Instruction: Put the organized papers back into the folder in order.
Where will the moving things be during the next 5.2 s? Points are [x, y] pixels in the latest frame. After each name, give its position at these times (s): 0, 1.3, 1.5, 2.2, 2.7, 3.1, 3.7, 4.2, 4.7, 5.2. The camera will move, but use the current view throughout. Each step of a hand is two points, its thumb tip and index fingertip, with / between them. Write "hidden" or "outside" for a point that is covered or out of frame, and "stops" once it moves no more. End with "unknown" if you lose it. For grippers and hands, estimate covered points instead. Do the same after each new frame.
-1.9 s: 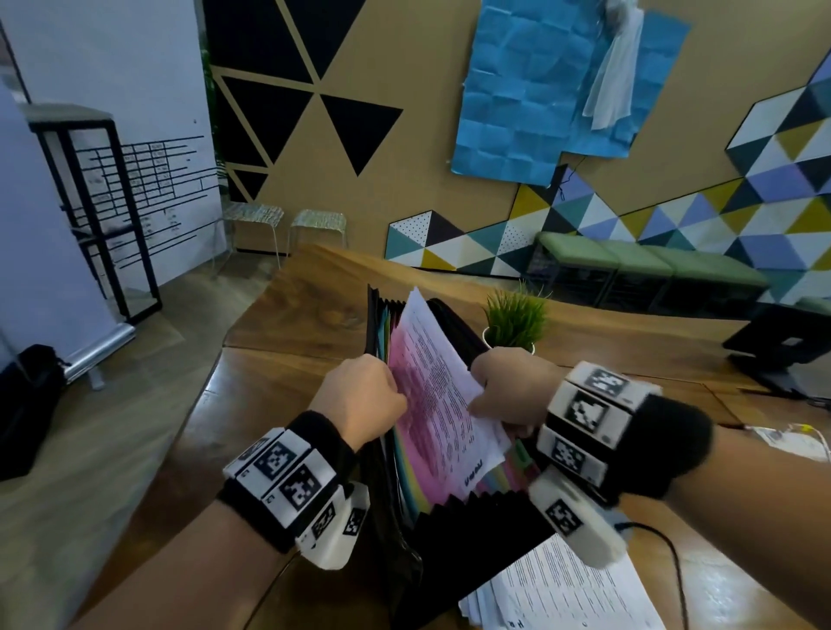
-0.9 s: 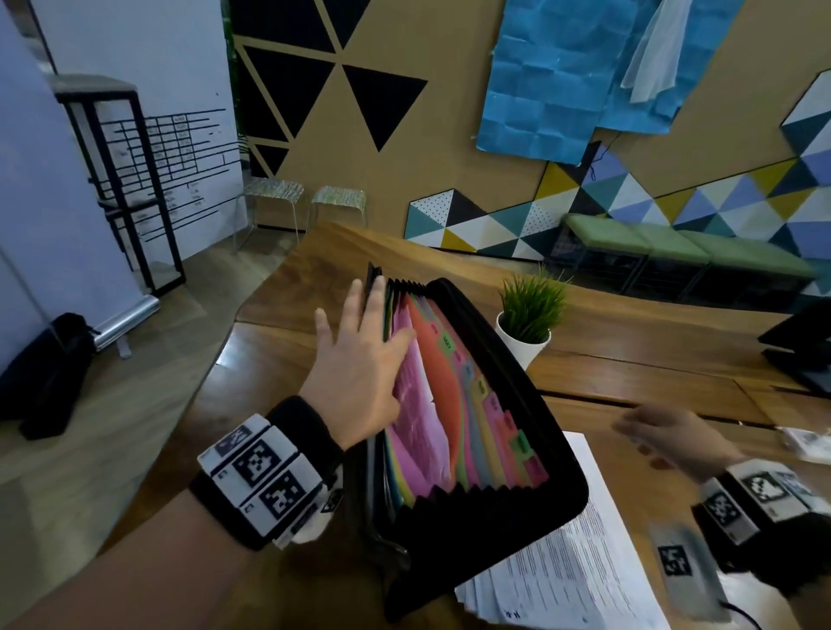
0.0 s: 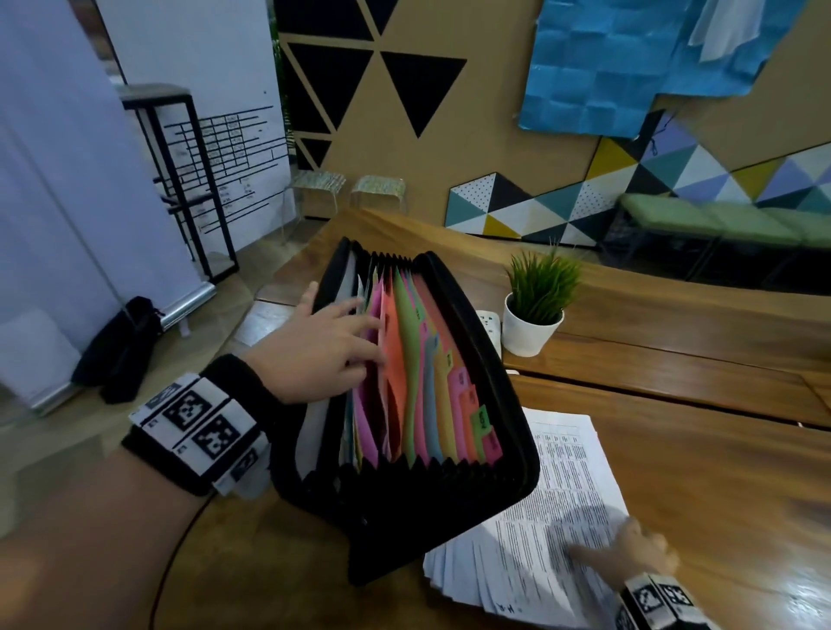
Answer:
black accordion folder with colored dividers: [406, 407] [410, 406] [410, 405] [429, 426] [427, 425] [429, 427] [427, 429] [416, 427] [393, 420] [390, 419]
printed papers marked May: [545, 513] [651, 451] [612, 421] [439, 291] [386, 280] [360, 273] [356, 274] [401, 312] [379, 357] [380, 380]
left hand: [376, 359]/[399, 361] [367, 374]/[382, 329] [364, 370]/[382, 331] [370, 355]/[368, 353] [381, 370]/[368, 351] [366, 358]/[364, 346] [372, 355]/[368, 347] [363, 349]/[357, 352] [348, 349]/[336, 348] [348, 358]/[363, 312]
right hand: [559, 541]/[633, 517] [698, 483]/[711, 480] unknown

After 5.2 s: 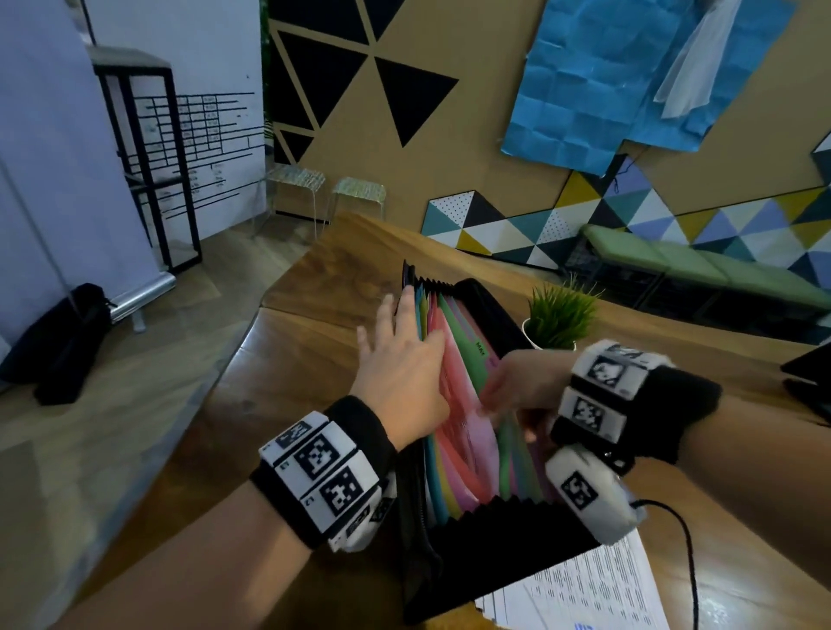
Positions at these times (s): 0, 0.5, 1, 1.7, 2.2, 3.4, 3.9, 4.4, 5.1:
black accordion folder with colored dividers: [480, 457] [493, 451] [484, 447] [493, 449] [478, 447] [455, 446] [448, 444] [457, 443] [437, 443]
printed papers marked June with blue heading: [584, 585] [584, 585] [572, 544] [586, 546] [588, 542] [629, 531] [548, 557] [573, 556] [542, 547]
left hand: [434, 393]/[444, 345] [438, 400]/[504, 362] [444, 398]/[504, 375] [461, 385]/[526, 371] [442, 390]/[499, 371] [435, 415]/[438, 393] [433, 410]/[434, 340] [437, 405]/[437, 348] [422, 405]/[421, 348]
right hand: [484, 408]/[486, 415] [639, 531]/[642, 540] [613, 559]/[640, 553] [636, 568]/[631, 558] [633, 566]/[631, 555] [680, 550]/[681, 553] [596, 569]/[604, 559] [625, 568]/[622, 552] [594, 559]/[594, 543]

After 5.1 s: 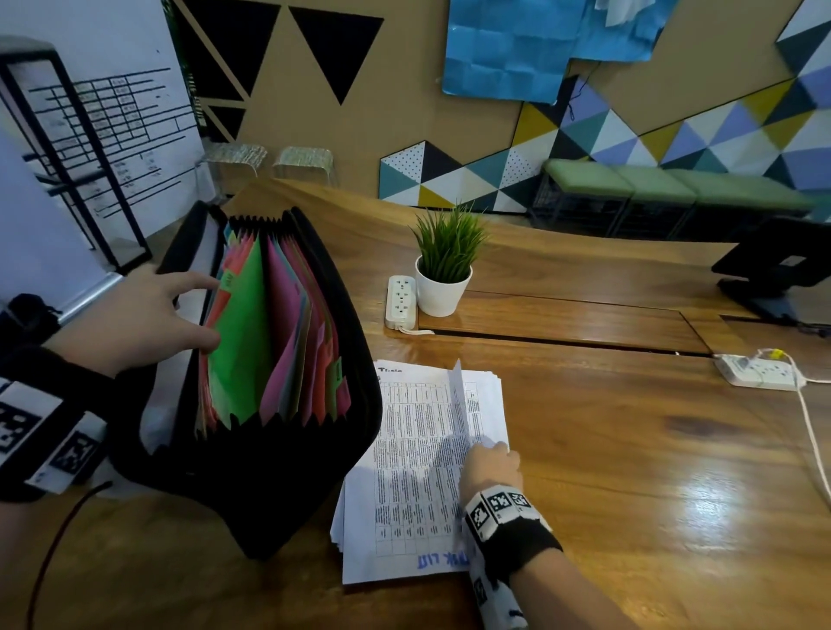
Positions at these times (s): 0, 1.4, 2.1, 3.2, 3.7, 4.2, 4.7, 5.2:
black accordion folder with colored dividers: [253, 379] [267, 378] [256, 379] [244, 380] [266, 379] [279, 376] [274, 383] [270, 385]
printed papers marked June with blue heading: [413, 470] [423, 482] [416, 484] [448, 468] [483, 430] [435, 133] [239, 230] [187, 260]
left hand: [219, 342]/[225, 285] [230, 338]/[234, 281] [219, 340]/[222, 284] [206, 344]/[211, 289] [221, 336]/[237, 272] [227, 327]/[229, 306] [224, 301]/[195, 324] [215, 312]/[202, 317]
right hand: [472, 475]/[478, 460] [473, 469]/[471, 439] [459, 461]/[487, 442] [502, 454]/[501, 452] [529, 430]/[535, 428] [474, 149]/[475, 136] [270, 183]/[279, 189] [229, 212]/[226, 230]

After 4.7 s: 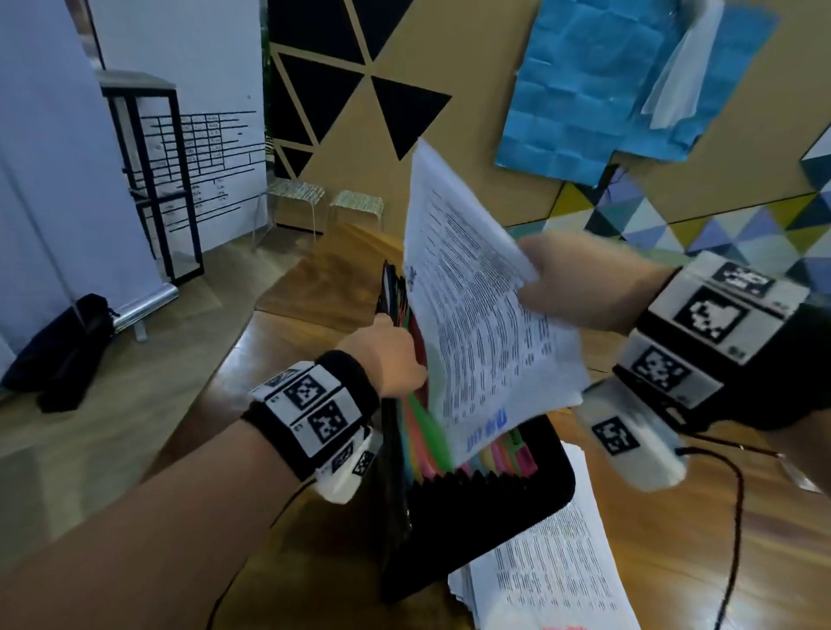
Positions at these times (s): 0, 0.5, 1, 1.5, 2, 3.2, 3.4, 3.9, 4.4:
black accordion folder with colored dividers: [462, 439] [450, 440] [452, 440] [443, 441] [437, 438] [454, 435] [444, 435] [441, 436] [424, 432]
printed papers marked June with blue heading: [480, 312] [454, 335] [449, 331] [433, 381] [423, 397] hidden hidden hidden hidden
printed papers marked July with red heading: [545, 552] [545, 552] [545, 552] [545, 552] [545, 552] [539, 537] [548, 534] [517, 543] [516, 545]
left hand: [417, 358]/[398, 377] [408, 367]/[388, 367] [409, 372]/[392, 362] [393, 374]/[390, 369] [380, 376]/[384, 367] [415, 382]/[460, 380] [412, 387]/[435, 400] [439, 399]/[426, 400] [407, 397]/[415, 395]
right hand: [524, 283]/[521, 285] [499, 303]/[503, 319] [497, 304]/[504, 315] [445, 372]/[458, 382] [435, 402]/[456, 395] [571, 561]/[610, 536] [598, 558]/[615, 536] [568, 558]/[580, 545] [581, 564]/[575, 531]

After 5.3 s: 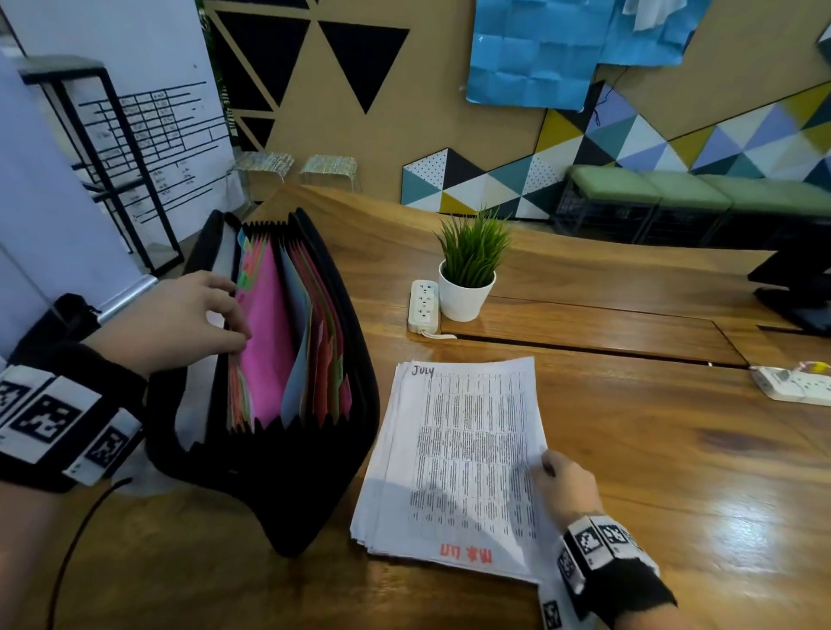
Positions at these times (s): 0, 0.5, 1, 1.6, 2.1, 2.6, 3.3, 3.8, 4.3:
black accordion folder with colored dividers: [266, 377] [296, 382] [317, 375] [296, 382] [299, 385] [292, 382] [297, 372] [315, 377] [271, 377]
printed papers marked July with red heading: [465, 465] [506, 441] [451, 156] [246, 236] [257, 283] [281, 351] [271, 367] hidden hidden
printed papers marked August: hidden [387, 489] [387, 489] [387, 489] [387, 489] [387, 489] [387, 489] [467, 474] [464, 475]
left hand: [250, 344]/[251, 340] [268, 338]/[262, 340] [277, 306]/[247, 340] [263, 297]/[225, 327] [266, 306]/[255, 330] [261, 317]/[259, 339] [247, 337]/[303, 269] [269, 333]/[307, 285] [269, 341]/[244, 342]
right hand: [532, 465]/[532, 476] [563, 446]/[561, 459] [525, 139]/[572, 136] [312, 211]/[310, 205] [297, 250]/[293, 254] [292, 349]/[303, 350] [509, 433]/[522, 430] [502, 496]/[564, 488] [518, 452]/[535, 451]

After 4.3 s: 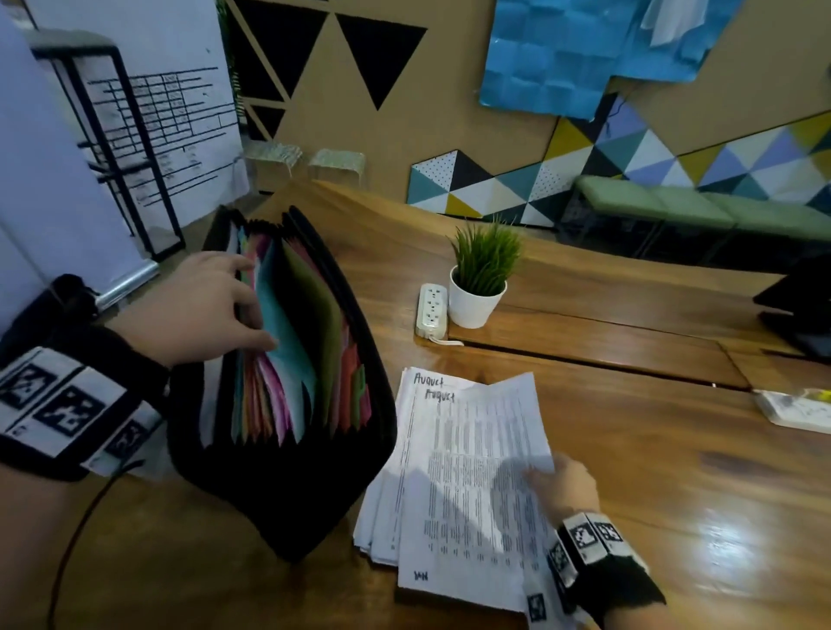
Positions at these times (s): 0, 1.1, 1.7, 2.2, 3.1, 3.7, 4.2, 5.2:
black accordion folder with colored dividers: [286, 381] [299, 378] [295, 379] [288, 379] [271, 379] [263, 379] [260, 387] [316, 385]
printed papers marked August: [478, 491] [456, 515] [458, 522] [462, 527] [429, 467] [424, 464] [449, 475] [496, 423]
left hand: [285, 343]/[260, 343] [274, 348]/[268, 332] [273, 343]/[271, 326] [266, 344]/[265, 327] [251, 345]/[251, 328] [248, 351]/[242, 332] [245, 349]/[248, 337] [269, 331]/[281, 302]
right hand: [524, 466]/[540, 465] [494, 478]/[509, 470] [499, 479]/[517, 465] [511, 480]/[502, 473] [477, 465]/[496, 454] [475, 464]/[488, 461] [504, 478]/[500, 475] [552, 432]/[554, 430]

